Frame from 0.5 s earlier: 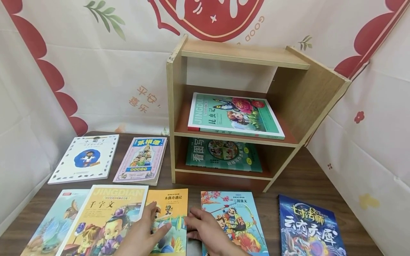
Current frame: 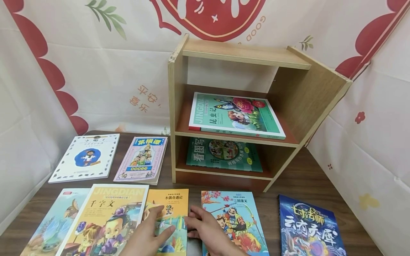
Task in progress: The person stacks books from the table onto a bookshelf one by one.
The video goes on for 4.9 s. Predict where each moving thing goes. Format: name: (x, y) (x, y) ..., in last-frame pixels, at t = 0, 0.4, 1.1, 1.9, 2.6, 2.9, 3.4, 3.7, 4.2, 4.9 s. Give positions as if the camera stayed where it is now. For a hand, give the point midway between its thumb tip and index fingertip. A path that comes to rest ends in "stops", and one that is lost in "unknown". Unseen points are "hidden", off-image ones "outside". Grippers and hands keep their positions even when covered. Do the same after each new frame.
light blue Three Kingdoms book: (233, 228) (233, 228) (233, 228) (223, 229) (223, 229) (223, 223) (229, 198) (233, 184) (238, 150) (237, 137)
left hand: (176, 215) (188, 213) (205, 211) (205, 199) (208, 206) (202, 195) (186, 176) (186, 163) (189, 145) (203, 139)
right hand: (195, 211) (221, 203) (259, 199) (248, 201) (249, 205) (257, 211) (290, 191) (304, 184) (299, 168) (292, 156)

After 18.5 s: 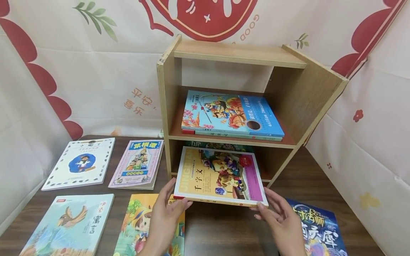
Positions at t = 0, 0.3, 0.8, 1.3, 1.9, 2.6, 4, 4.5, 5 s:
white-bordered yellow 千字文 book: (220, 174) (220, 170) (220, 167) (220, 165) (221, 161) (222, 159) (220, 156) stops
left hand: (187, 187) (190, 185) (191, 183) (190, 185) (193, 182) (197, 183) (201, 176) stops
right hand: (267, 194) (268, 190) (270, 188) (270, 189) (269, 186) (267, 188) (259, 181) stops

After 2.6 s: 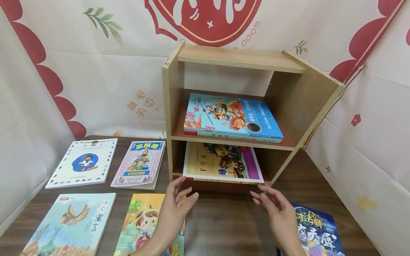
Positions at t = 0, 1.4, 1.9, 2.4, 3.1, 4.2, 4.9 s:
orange-yellow Pinocchio book: (151, 230) (151, 230) (151, 230) (151, 230) (151, 230) (151, 231) (164, 224)
left hand: (198, 183) (202, 176) (201, 175) (201, 174) (186, 186) (138, 199) (147, 203)
right hand: (267, 189) (259, 182) (257, 182) (256, 182) (237, 197) (192, 225) (198, 226)

